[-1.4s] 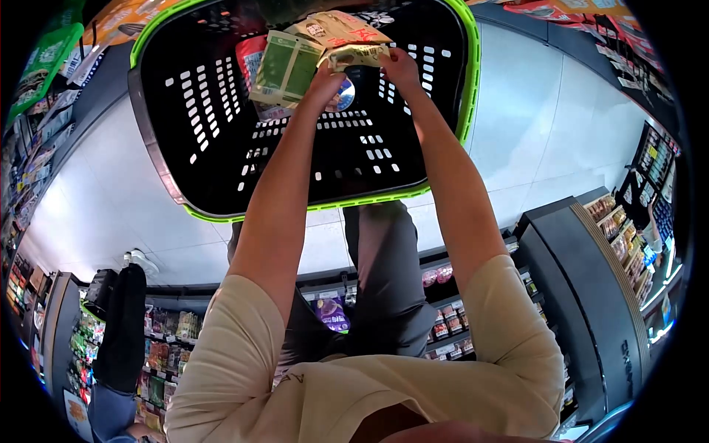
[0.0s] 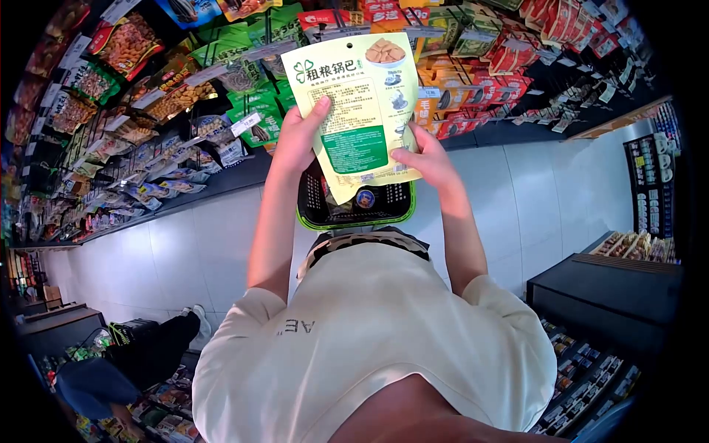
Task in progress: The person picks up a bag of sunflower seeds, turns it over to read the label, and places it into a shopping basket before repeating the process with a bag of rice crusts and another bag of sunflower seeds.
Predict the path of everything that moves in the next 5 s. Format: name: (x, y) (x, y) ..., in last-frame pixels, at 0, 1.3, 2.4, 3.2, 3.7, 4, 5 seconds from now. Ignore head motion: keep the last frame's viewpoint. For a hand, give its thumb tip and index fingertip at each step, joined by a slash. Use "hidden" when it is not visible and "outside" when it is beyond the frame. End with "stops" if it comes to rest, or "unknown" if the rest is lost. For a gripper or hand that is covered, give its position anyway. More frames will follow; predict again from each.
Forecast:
pale yellow rice crust bag: (357, 114) (337, 89) (275, 156) (263, 188) (197, 179) (153, 183) (112, 179)
left hand: (333, 100)/(340, 95) (348, 119)/(346, 100) (228, 123)/(245, 117) (231, 177)/(244, 172) (166, 171)/(178, 165) (132, 173)/(143, 167) (94, 169)/(103, 167)
right hand: (399, 155)/(395, 124) (339, 160)/(350, 110) (309, 146)/(305, 140) (287, 163)/(284, 161) (211, 147)/(213, 144) (160, 157)/(167, 151) (111, 149)/(117, 147)

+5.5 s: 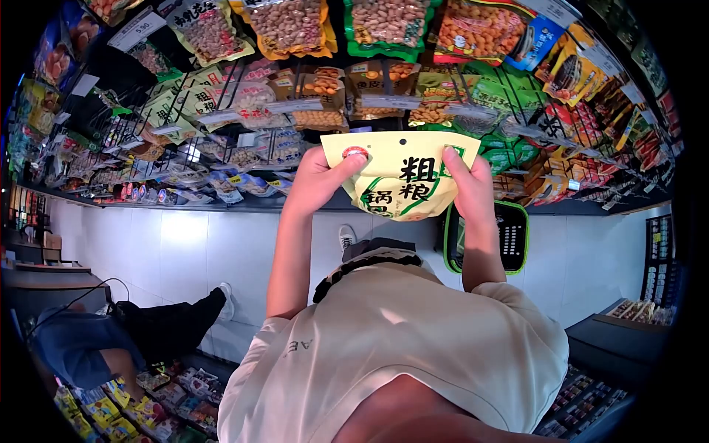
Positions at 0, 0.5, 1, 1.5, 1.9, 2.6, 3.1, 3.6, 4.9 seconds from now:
pale yellow rice crust bag: (401, 177) (322, 148) (285, 145) (214, 171) (175, 181) (161, 156) (158, 150) (165, 144) (169, 120)
left hand: (357, 156)/(364, 152) (264, 123)/(274, 121) (235, 119)/(245, 117) (173, 152)/(183, 150) (153, 164)/(160, 162) (136, 147)/(141, 143) (133, 144)/(138, 140) (138, 135)/(144, 134) (232, 252)/(235, 247)
right hand: (448, 150)/(433, 146) (339, 111)/(330, 111) (286, 113)/(284, 111) (196, 158)/(198, 156) (155, 167)/(161, 165) (148, 142)/(153, 139) (144, 137)/(150, 135) (151, 130)/(159, 124) (326, 271)/(332, 269)

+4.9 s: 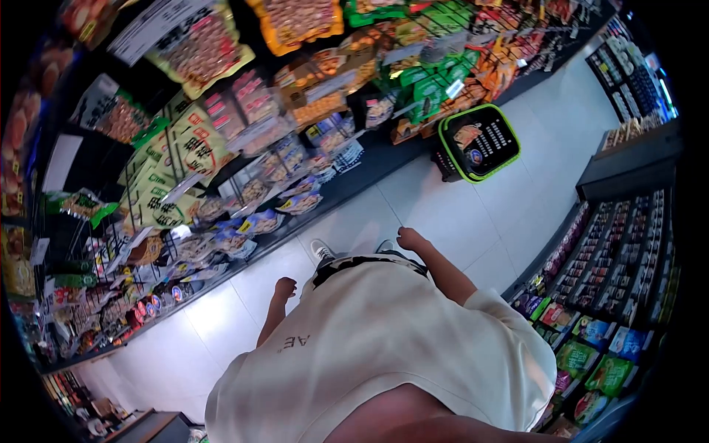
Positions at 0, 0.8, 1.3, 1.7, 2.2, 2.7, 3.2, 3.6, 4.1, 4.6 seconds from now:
left hand: (296, 288)/(295, 282) (347, 257)/(346, 258) (393, 195)/(393, 199) (415, 166)/(414, 171) (417, 171)/(417, 176) (471, 177)/(469, 181) (486, 186)/(484, 189) (483, 187)/(481, 189) (477, 194)/(475, 196) (473, 201)/(471, 204)
right hand: (397, 238)/(399, 235) (447, 252)/(446, 255) (484, 225)/(483, 225) (501, 199)/(500, 199) (512, 189)/(511, 190) (528, 177)/(526, 178) (531, 168)/(529, 170) (536, 165)/(534, 167) (539, 172)/(537, 174) (536, 172)/(535, 175)

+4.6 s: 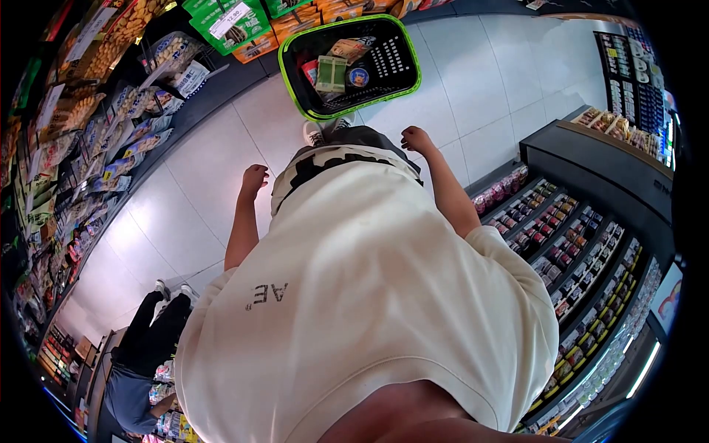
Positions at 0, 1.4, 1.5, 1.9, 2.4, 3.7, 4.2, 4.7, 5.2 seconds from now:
green and beige sunflower seed bag: (330, 74) (330, 74) (330, 74) (330, 74) (330, 74) (365, 48) (377, 49) (385, 51) (378, 36)
left hand: (264, 168)/(268, 168) (289, 152)/(288, 153) (301, 132)/(296, 131) (313, 101)/(298, 100) (316, 81)/(308, 77) (362, 60)/(351, 51) (377, 38)/(371, 34) (380, 43)/(381, 36) outside
right hand: (403, 133)/(401, 135) (426, 104)/(430, 99) (426, 101)/(433, 95) (413, 85)/(423, 79) (409, 65)/(411, 60) (375, 51)/(370, 49) (406, 45)/(394, 39) (420, 56)/(412, 43) (431, 25)/(420, 10)

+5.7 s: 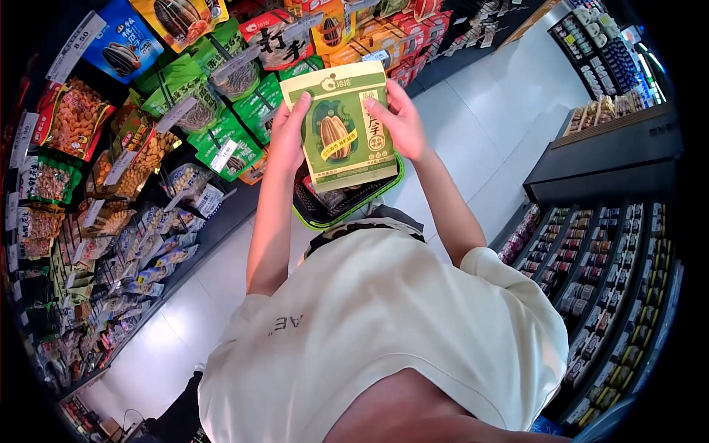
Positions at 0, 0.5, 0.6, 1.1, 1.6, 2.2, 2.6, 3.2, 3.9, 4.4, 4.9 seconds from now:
green and beige sunflower seed bag: (343, 127) (391, 92) (399, 89) (410, 82) (418, 84) (430, 73) (453, 43) (460, 36) (461, 37) (453, 45) (451, 28)
left hand: (305, 97)/(309, 89) (353, 64)/(353, 57) (361, 63)/(361, 57) (383, 65)/(382, 60) (389, 66)/(389, 59) (404, 53)/(396, 42) (437, 28)/(414, 14) (446, 18)/(427, 8) (445, 17)/(428, 7) (438, 24)/(422, 14) (443, 16)/(427, 6)
right hand: (370, 103)/(368, 82) (415, 62)/(407, 56) (420, 59)/(413, 55) (428, 55)/(420, 51) (437, 56)/(429, 52) (448, 51)/(446, 32) (467, 26)/(461, 10) (471, 17)/(459, 6) (475, 16)/(464, 5) (463, 34)/(455, 28) (463, 37)/(451, 18)

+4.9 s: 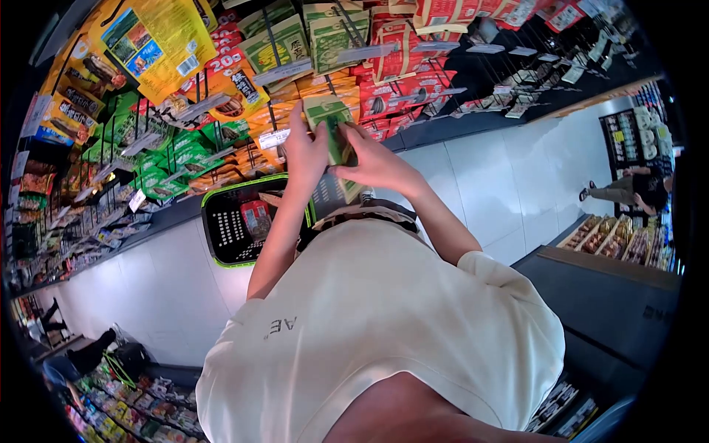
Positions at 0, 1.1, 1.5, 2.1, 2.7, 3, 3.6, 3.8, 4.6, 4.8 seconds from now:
green and beige sunflower seed bag: (336, 144) (346, 130) (349, 129) (354, 132) (358, 134) stops
left hand: (322, 124)/(301, 103) (304, 118)/(302, 115) (305, 115)/(304, 111) (282, 110)/(256, 97) (267, 103)/(265, 94) (267, 104)/(266, 94) (266, 105)/(264, 98) stops
right hand: (336, 171)/(345, 124) (374, 110)/(362, 116) (377, 110)/(362, 114) (381, 114)/(368, 116) (387, 116)/(373, 119) stops

